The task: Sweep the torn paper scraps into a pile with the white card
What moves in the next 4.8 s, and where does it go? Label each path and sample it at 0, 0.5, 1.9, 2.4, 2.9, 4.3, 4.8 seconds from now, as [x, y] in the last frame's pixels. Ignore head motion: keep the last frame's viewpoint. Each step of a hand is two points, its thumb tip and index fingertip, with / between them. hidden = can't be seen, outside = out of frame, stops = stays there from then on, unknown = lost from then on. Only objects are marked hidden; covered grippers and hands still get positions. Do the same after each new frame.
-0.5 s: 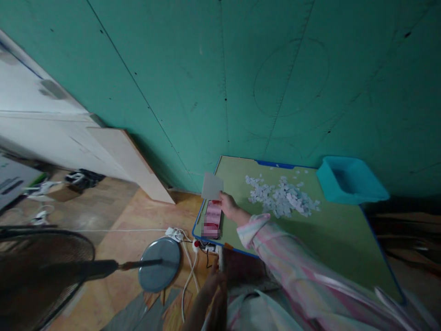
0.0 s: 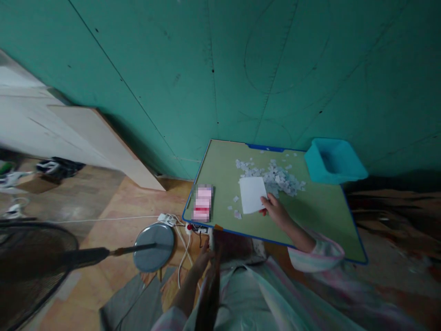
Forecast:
white card: [253, 194] [253, 229] [279, 218] [276, 209] [271, 205] [252, 221] [248, 214]
right hand: [259, 198]/[261, 202] [262, 229]/[264, 235] [291, 220]/[289, 225] [286, 206]/[286, 212] [280, 205]/[280, 211] [264, 217]/[261, 221] [258, 215]/[258, 219]

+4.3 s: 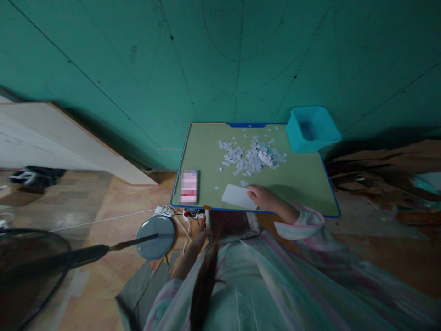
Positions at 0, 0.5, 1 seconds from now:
white card: [238, 197] [234, 190] [227, 177]
right hand: [249, 191]/[247, 195] [243, 190]/[243, 194] [233, 180]/[232, 182]

